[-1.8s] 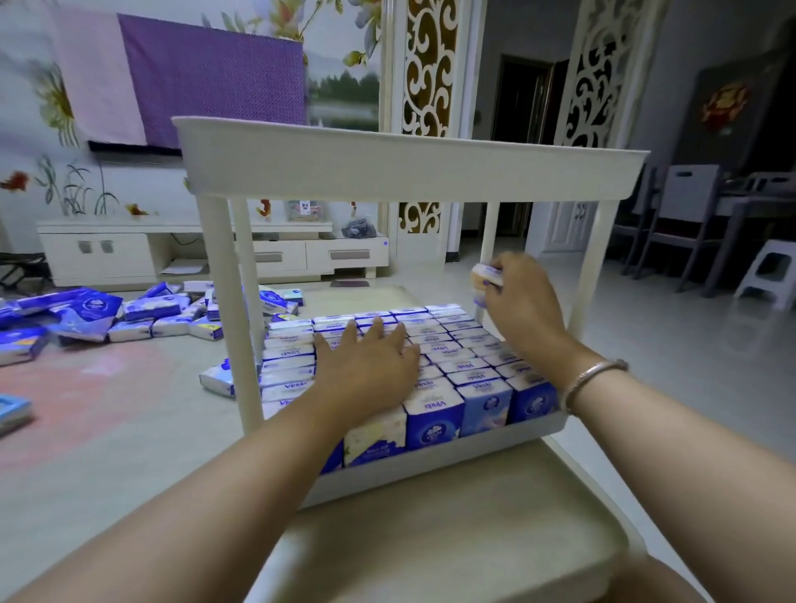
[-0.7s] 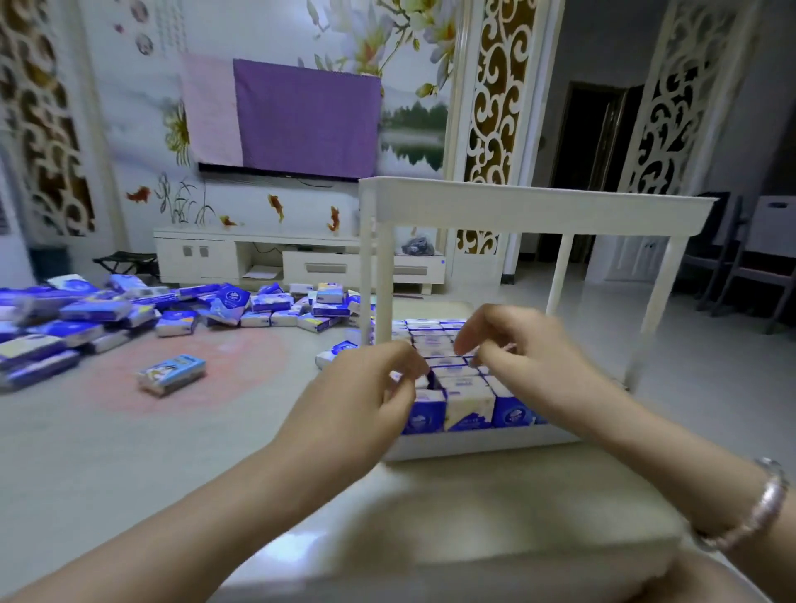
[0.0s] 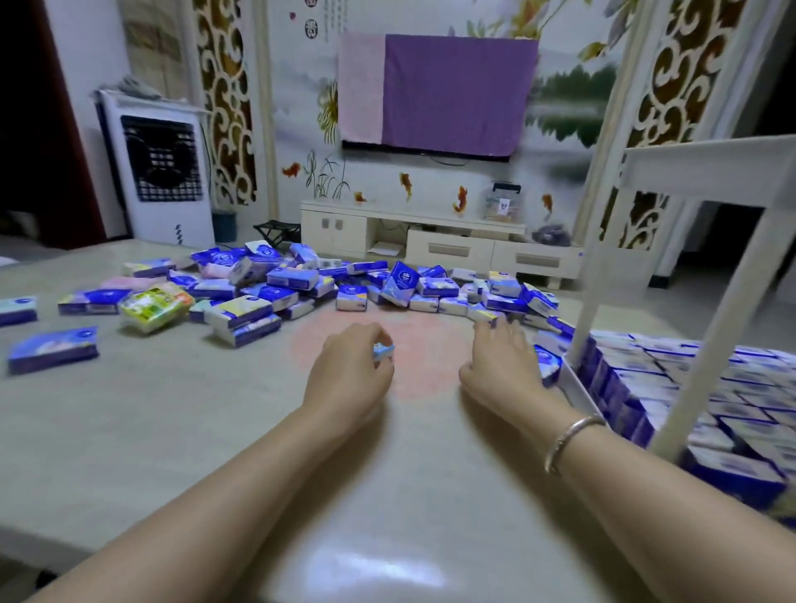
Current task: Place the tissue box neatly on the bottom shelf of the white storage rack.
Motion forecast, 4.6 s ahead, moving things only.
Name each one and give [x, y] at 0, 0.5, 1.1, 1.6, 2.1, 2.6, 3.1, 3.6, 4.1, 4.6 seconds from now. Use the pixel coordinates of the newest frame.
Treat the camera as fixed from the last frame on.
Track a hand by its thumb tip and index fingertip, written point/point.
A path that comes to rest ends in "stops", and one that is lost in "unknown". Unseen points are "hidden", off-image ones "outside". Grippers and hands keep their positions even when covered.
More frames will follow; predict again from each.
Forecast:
light blue cartoon tissue pack: [382, 352] [382, 352] [382, 352] [403, 353] [548, 374] hidden hidden hidden hidden hidden
dark blue and white tissue pack: [545, 363] [506, 370] [461, 379] [465, 389] [717, 422] [743, 353] [696, 362] [697, 361] [707, 359] outside
left hand: [381, 357]/[390, 346] [423, 357]/[438, 342] [474, 395]/[450, 361] [412, 370]/[404, 324] [597, 391]/[542, 342] [632, 333]/[603, 318] [623, 332]/[596, 318] [606, 348]/[573, 313] [647, 358]/[599, 333] [691, 353]/[703, 369]
right hand: [472, 362]/[480, 328] [492, 363]/[496, 344] [483, 348]/[461, 337] [447, 388]/[459, 352] [711, 435]/[730, 371] [781, 333]/outside [748, 344]/[763, 341] [748, 342]/[765, 338] [756, 337]/[778, 336] outside

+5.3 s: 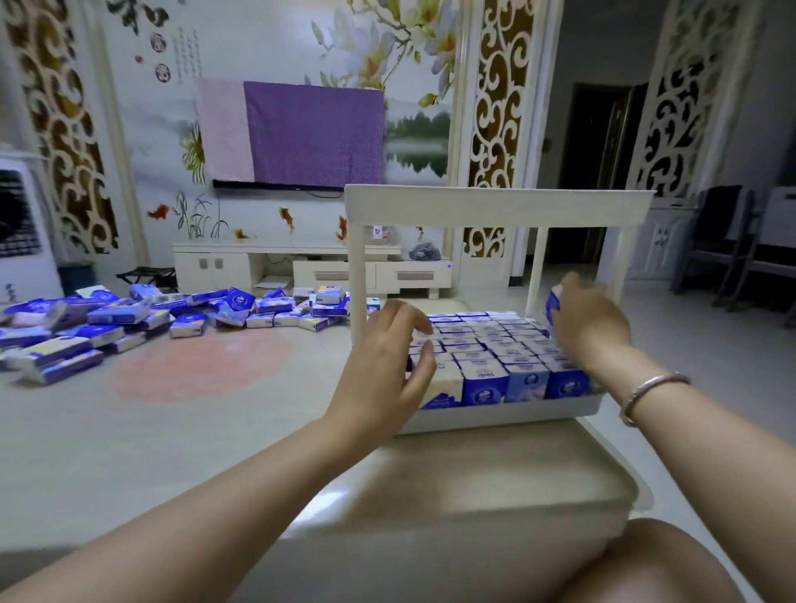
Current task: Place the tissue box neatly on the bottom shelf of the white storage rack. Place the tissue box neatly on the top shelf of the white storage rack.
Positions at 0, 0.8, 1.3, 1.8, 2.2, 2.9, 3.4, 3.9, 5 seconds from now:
bunch of cream and blue tissue packs: [47, 352] [47, 352] [47, 352] [47, 352] [68, 352] [76, 257] [192, 74] [366, 127] [384, 186]
left hand: [431, 340]/[430, 332] [450, 333]/[449, 321] [221, 346]/[248, 345] [48, 378]/[18, 347] [79, 364]/[56, 344] [72, 249]/[70, 270] [179, 69]/[169, 65] [381, 143]/[385, 140] [365, 198]/[367, 191]
right hand: [564, 306]/[569, 293] [552, 312]/[551, 325] [289, 331]/[273, 345] [127, 369]/[120, 347] [125, 334]/[111, 299] [146, 277]/[141, 266] [186, 61]/[191, 82] [380, 129]/[356, 137] [387, 211]/[384, 215]

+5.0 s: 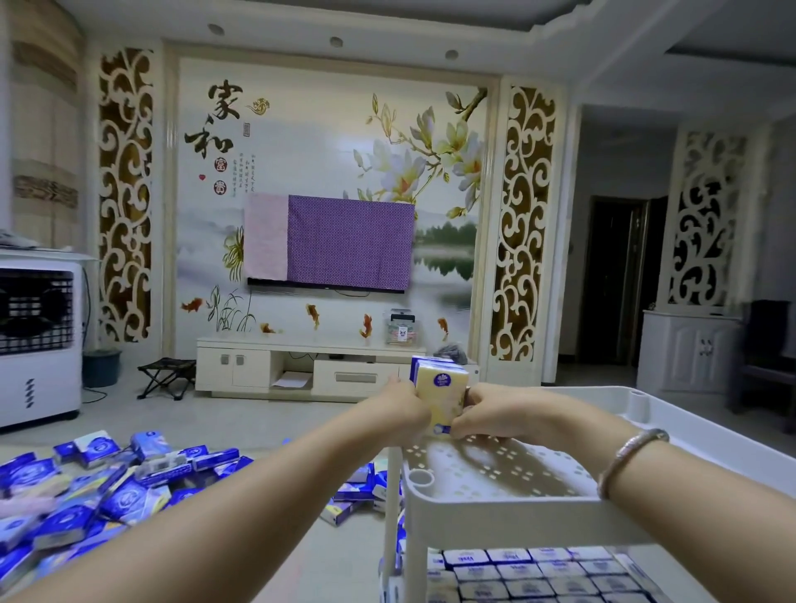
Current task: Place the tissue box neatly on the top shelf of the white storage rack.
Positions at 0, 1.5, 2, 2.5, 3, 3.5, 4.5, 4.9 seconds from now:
green and yellow tissue pack: hidden outside outside [227, 577] outside outside outside outside
blue pastel-patterned tissue pack: hidden [50, 577] [74, 594] outside hidden hidden hidden hidden
left hand: [415, 406]/[416, 385] outside outside outside/[227, 545] outside outside/[667, 589] outside outside
right hand: [444, 432]/[439, 430] [61, 558]/[78, 527] outside/[91, 559] outside/[223, 597] outside outside outside outside

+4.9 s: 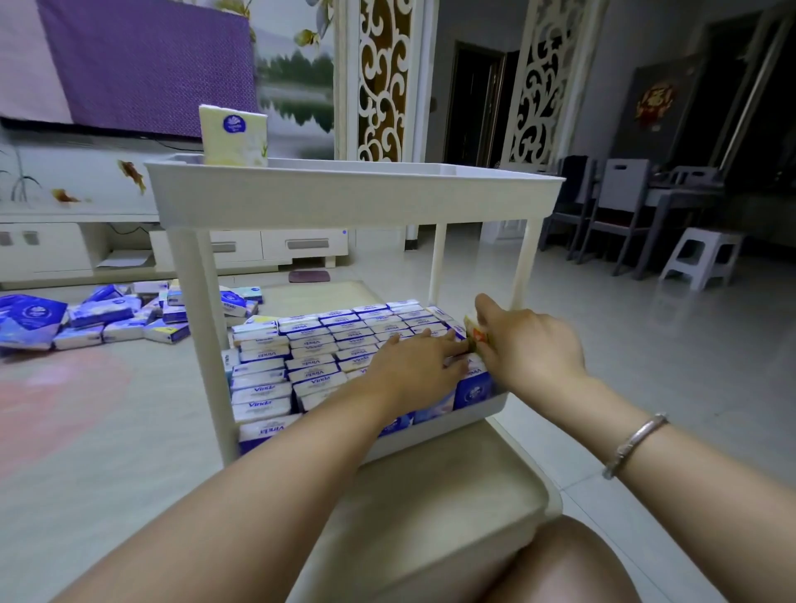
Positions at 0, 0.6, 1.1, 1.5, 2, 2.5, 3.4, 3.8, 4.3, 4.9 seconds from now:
green and yellow tissue pack: [475, 332] [481, 342] [485, 349] [489, 355] stops
blue pastel-patterned tissue pack: hidden hidden [484, 357] [334, 220] [249, 102] [245, 156] hidden hidden hidden [210, 131]
left hand: [465, 354]/[476, 335] [463, 354]/[469, 332] [442, 367]/[447, 335] [323, 233]/[324, 205] [170, 73]/[160, 49] [207, 161]/[232, 178] outside outside outside outside
right hand: [476, 327]/[487, 313] [503, 361]/[491, 353] [480, 268]/[468, 318] [345, 153]/[347, 178] [265, 116]/[266, 102] [247, 164]/[263, 179] outside outside outside [18, 487]/[9, 450]

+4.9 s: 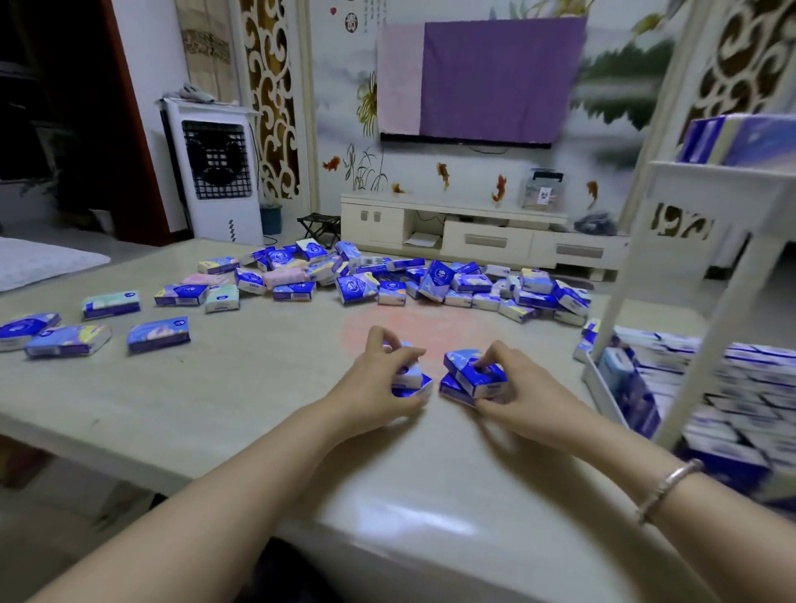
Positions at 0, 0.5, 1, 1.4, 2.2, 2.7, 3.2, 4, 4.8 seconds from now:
pair of green and blue tissue packs: [409, 378] [414, 376] [529, 145] [737, 65] outside outside outside outside outside
pair of blue tissue packs: [473, 377] [473, 377] [635, 111] outside [757, 174] stops
left hand: [429, 395]/[424, 349] [432, 388]/[423, 368] [558, 153]/[555, 113] outside outside outside outside outside/[750, 27] outside/[657, 47]
right hand: [477, 398]/[476, 370] [475, 400]/[476, 371] [666, 70]/[675, 62] outside outside outside outside outside outside

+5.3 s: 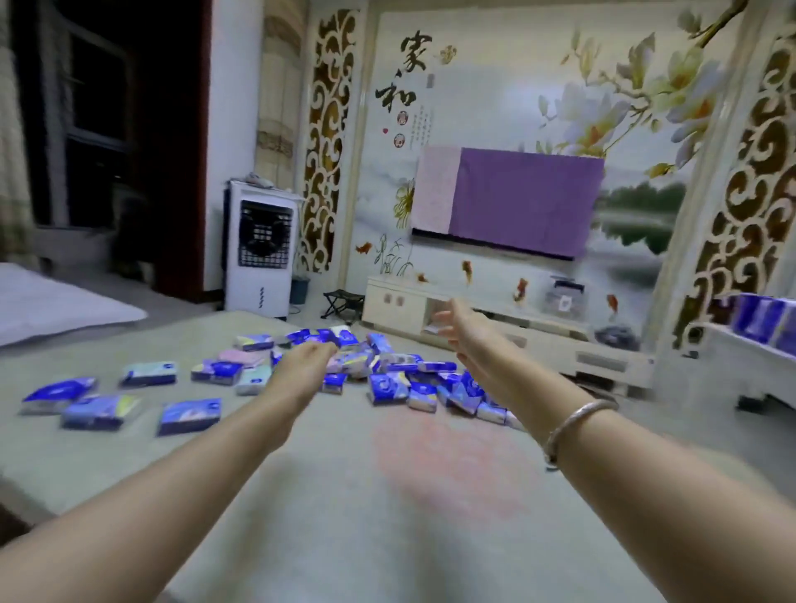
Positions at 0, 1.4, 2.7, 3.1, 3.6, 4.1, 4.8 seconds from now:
bunch of blue and purple tissue packs: hidden [400, 400] [414, 399] [524, 303] outside outside outside
left hand: [332, 345]/[341, 353] [412, 412]/[381, 384] [440, 386]/[414, 366] [549, 286]/[517, 283] outside outside/[752, 192] outside
right hand: [446, 303]/[426, 320] [429, 417]/[421, 396] [457, 455]/[456, 448] [550, 307]/[547, 294] outside outside outside

